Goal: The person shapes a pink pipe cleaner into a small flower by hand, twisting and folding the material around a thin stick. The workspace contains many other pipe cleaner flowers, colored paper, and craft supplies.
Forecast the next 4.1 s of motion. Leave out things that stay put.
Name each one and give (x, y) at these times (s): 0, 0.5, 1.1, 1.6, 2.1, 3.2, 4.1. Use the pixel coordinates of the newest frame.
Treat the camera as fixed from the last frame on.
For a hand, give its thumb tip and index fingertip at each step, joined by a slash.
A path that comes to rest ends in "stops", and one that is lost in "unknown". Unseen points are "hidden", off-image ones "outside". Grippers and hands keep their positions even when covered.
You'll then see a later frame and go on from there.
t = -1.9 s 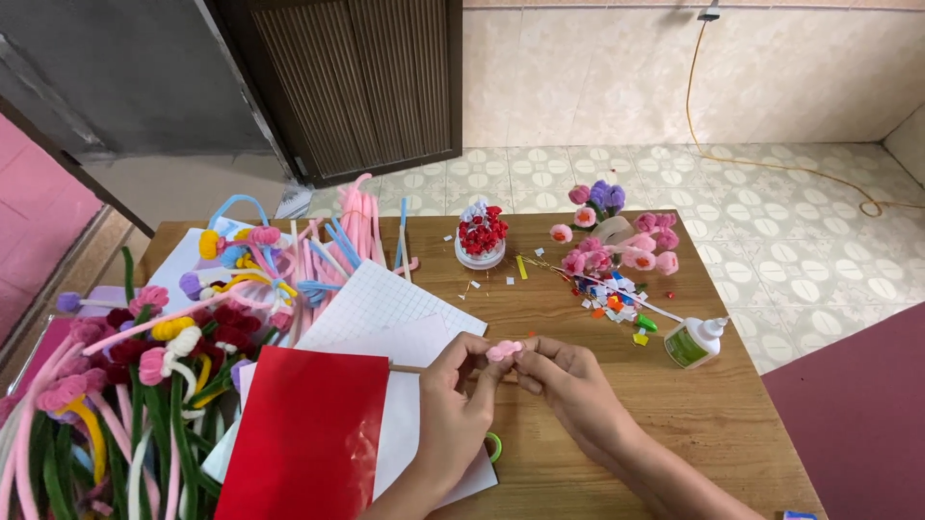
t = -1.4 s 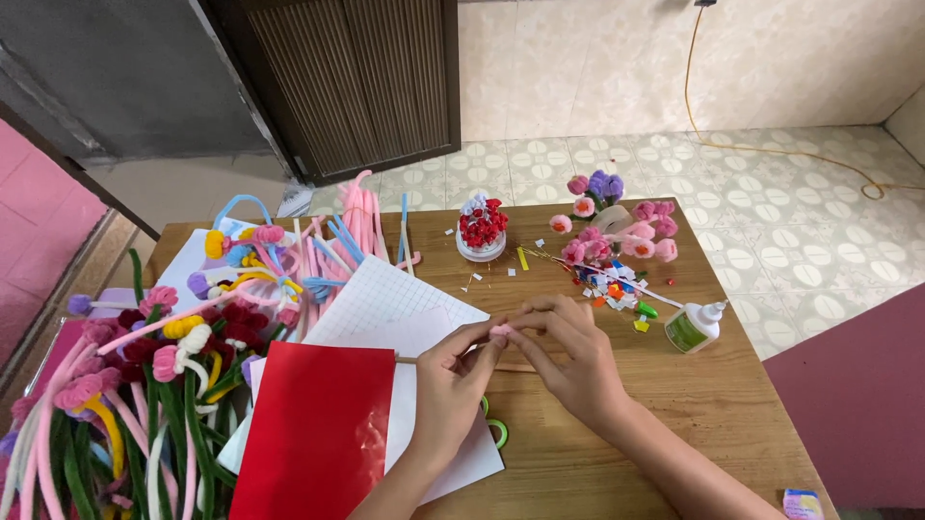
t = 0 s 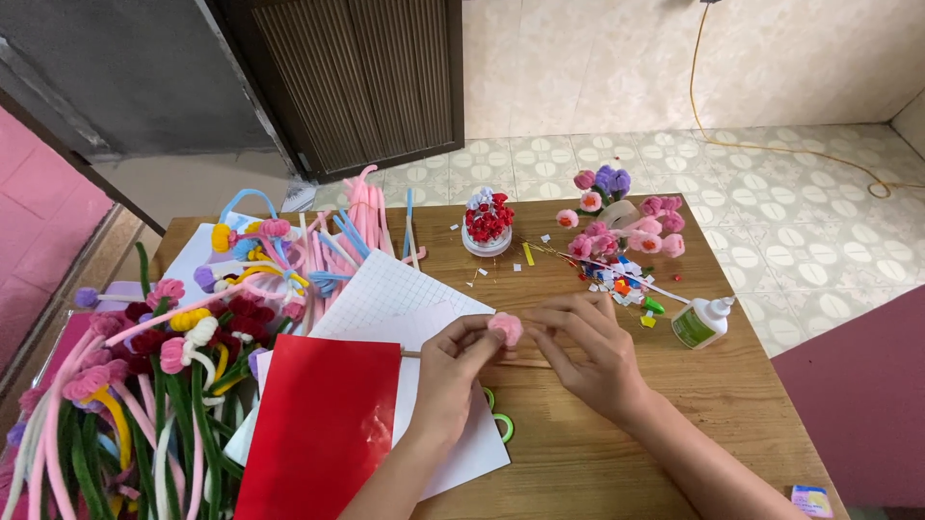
left hand: (504, 330)/(507, 325) (507, 337)/(512, 341) (515, 353)/(522, 341) (509, 337)/(519, 340) (516, 338)/(530, 330) (509, 335)/(507, 340) (511, 338)/(515, 331)
right hand: (530, 329)/(528, 320) (525, 342)/(519, 333) (525, 343)/(523, 349) (536, 325)/(531, 321) (525, 333)/(522, 327) (518, 343)/(503, 324) (528, 332)/(522, 338)

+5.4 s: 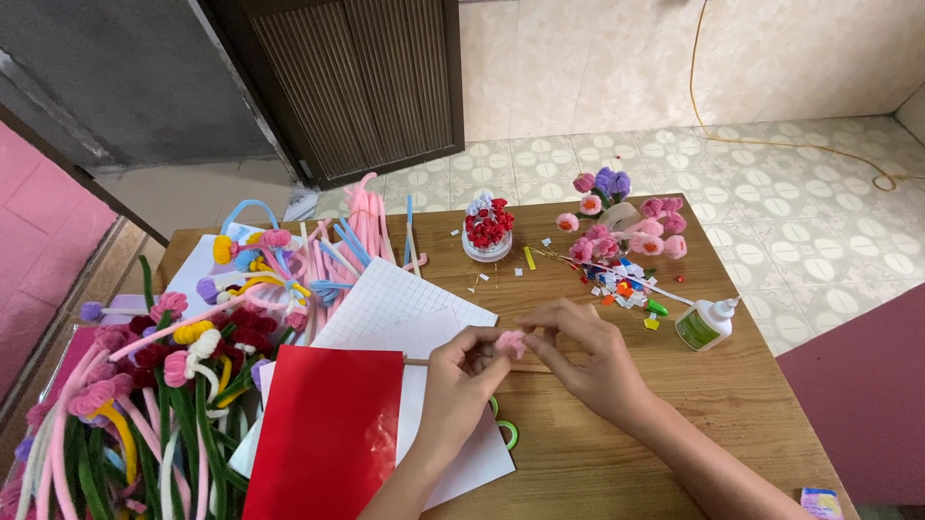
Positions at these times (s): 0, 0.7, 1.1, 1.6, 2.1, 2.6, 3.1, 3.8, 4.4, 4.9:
left hand: (516, 349)/(522, 346) (516, 343)/(522, 342) (505, 337)/(515, 337) (517, 343)/(518, 343) (506, 336)/(519, 336) (502, 339)/(525, 330) (517, 339)/(528, 335) (505, 346)/(515, 331) (501, 335)/(506, 330) (514, 345)/(513, 333)
right hand: (524, 342)/(519, 327) (528, 337)/(516, 327) (524, 346)/(525, 341) (522, 347)/(529, 340) (541, 329)/(529, 328) (533, 341)/(527, 339) (534, 343)/(528, 337) (530, 356)/(526, 348) (521, 353)/(534, 349) (526, 345)/(523, 329)

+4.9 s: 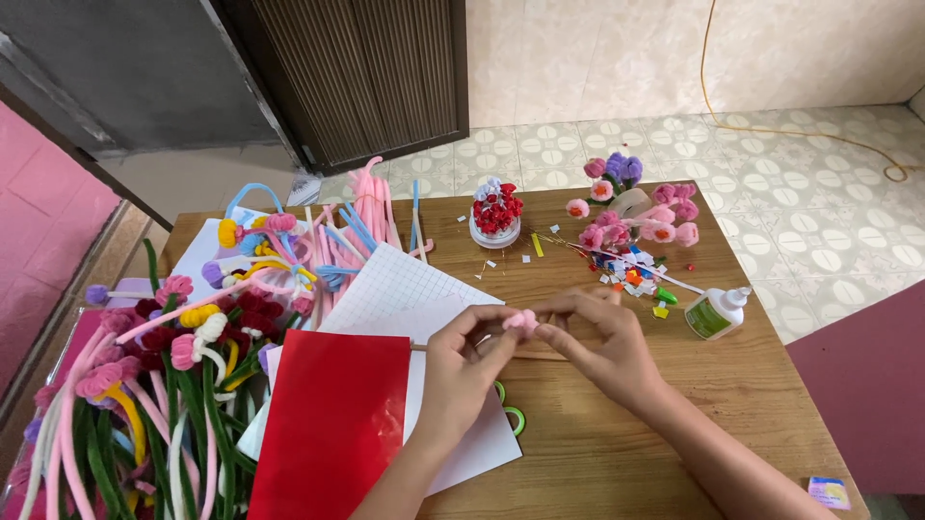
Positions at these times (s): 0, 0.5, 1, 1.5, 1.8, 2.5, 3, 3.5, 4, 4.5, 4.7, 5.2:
left hand: (522, 331)/(521, 319) (526, 331)/(528, 319) (517, 330)/(516, 347) (514, 322)/(516, 323) (517, 333)/(521, 320) (523, 333)/(533, 323) (519, 329)/(522, 321) (520, 332)/(529, 337) (524, 331)/(523, 323) (513, 322)/(525, 317) (514, 322)/(523, 311) (523, 334)/(527, 322)
right hand: (534, 331)/(532, 315) (534, 336)/(532, 323) (524, 340)/(526, 317) (536, 328)/(528, 318) (536, 332)/(527, 332) (538, 329)/(527, 338) (541, 322)/(530, 310) (534, 332)/(533, 335) (540, 327)/(533, 334) (534, 333)/(533, 336) (539, 329)/(529, 323) (539, 326)/(539, 329)

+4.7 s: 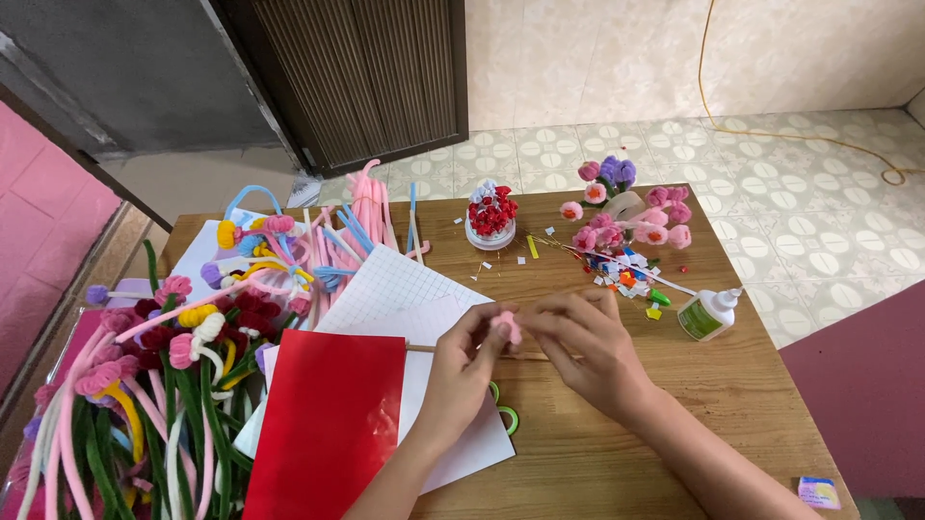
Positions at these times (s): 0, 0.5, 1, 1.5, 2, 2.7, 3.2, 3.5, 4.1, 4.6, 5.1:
left hand: (506, 322)/(517, 311) (516, 333)/(521, 322) (516, 334)/(519, 318) (521, 343)/(526, 330) (511, 324)/(524, 317) (512, 334)/(522, 320) (513, 332)/(520, 318) (522, 341)/(530, 331) (520, 341)/(528, 337) (521, 332)/(532, 322) (501, 329)/(514, 307)

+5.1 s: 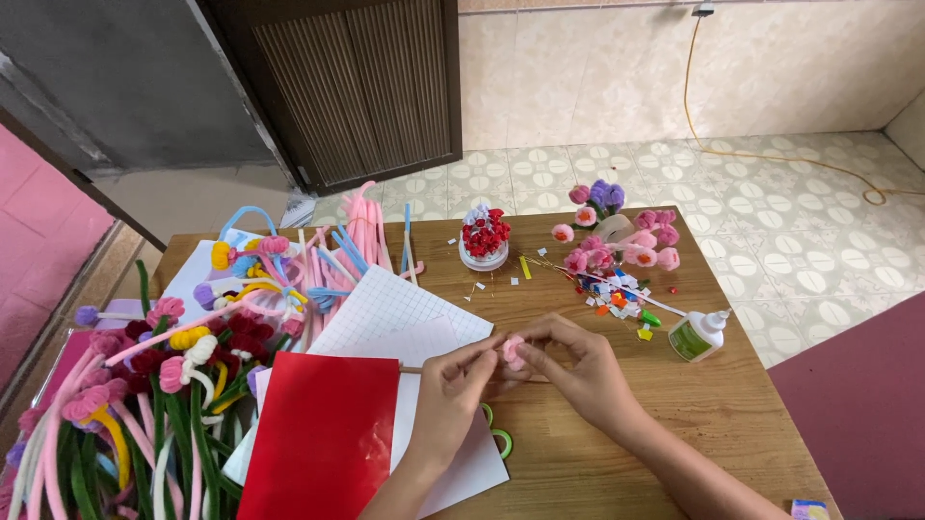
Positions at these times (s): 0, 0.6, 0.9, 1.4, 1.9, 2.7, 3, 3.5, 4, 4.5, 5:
left hand: (495, 353)/(508, 329) (500, 347)/(497, 346) (507, 357)/(509, 350) (507, 362)/(521, 355) (509, 361)/(516, 348) (497, 354)/(514, 334) (510, 358)/(518, 345) (505, 360)/(516, 348) (499, 353)/(510, 341) (508, 352)/(515, 347) (504, 363)/(500, 377)
right hand: (518, 353)/(511, 342) (506, 363)/(509, 357) (524, 358)/(519, 351) (535, 363)/(512, 357) (515, 361)/(517, 363) (520, 347)/(520, 348) (523, 351)/(512, 340) (516, 362)/(505, 360) (518, 355)/(514, 344) (516, 356)/(511, 343) (515, 362)/(513, 354)

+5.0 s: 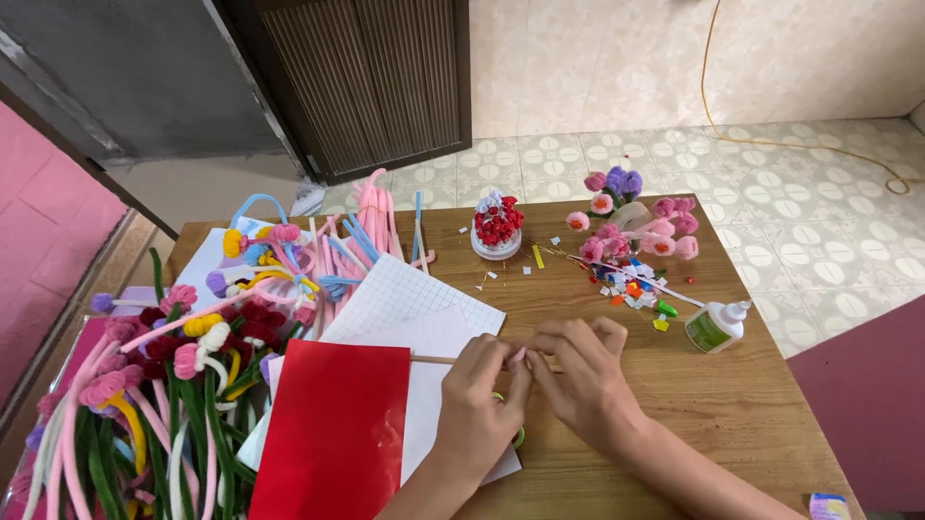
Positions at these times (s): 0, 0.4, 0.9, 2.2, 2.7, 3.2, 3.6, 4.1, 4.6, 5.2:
small pink pipe cleaner flower: (519, 354) (507, 335) (516, 344) (514, 355) (517, 341) (501, 340) (510, 334) (519, 349) (509, 334) (511, 347)
left hand: (520, 356)/(517, 370) (510, 333)/(509, 333) (520, 347)/(523, 338) (519, 352)/(520, 363) (518, 342)/(528, 338) (509, 339)/(513, 350) (513, 332)/(522, 340) (528, 352)/(525, 367) (511, 330)/(511, 324) (519, 348)/(520, 356)
right hand: (531, 355)/(529, 347) (532, 355)/(520, 330) (526, 352)/(524, 341) (530, 360)/(515, 350) (525, 349)/(519, 334) (511, 372)/(509, 347) (522, 353)/(519, 342) (526, 349)/(530, 346) (543, 334)/(531, 323) (526, 362)/(520, 350)

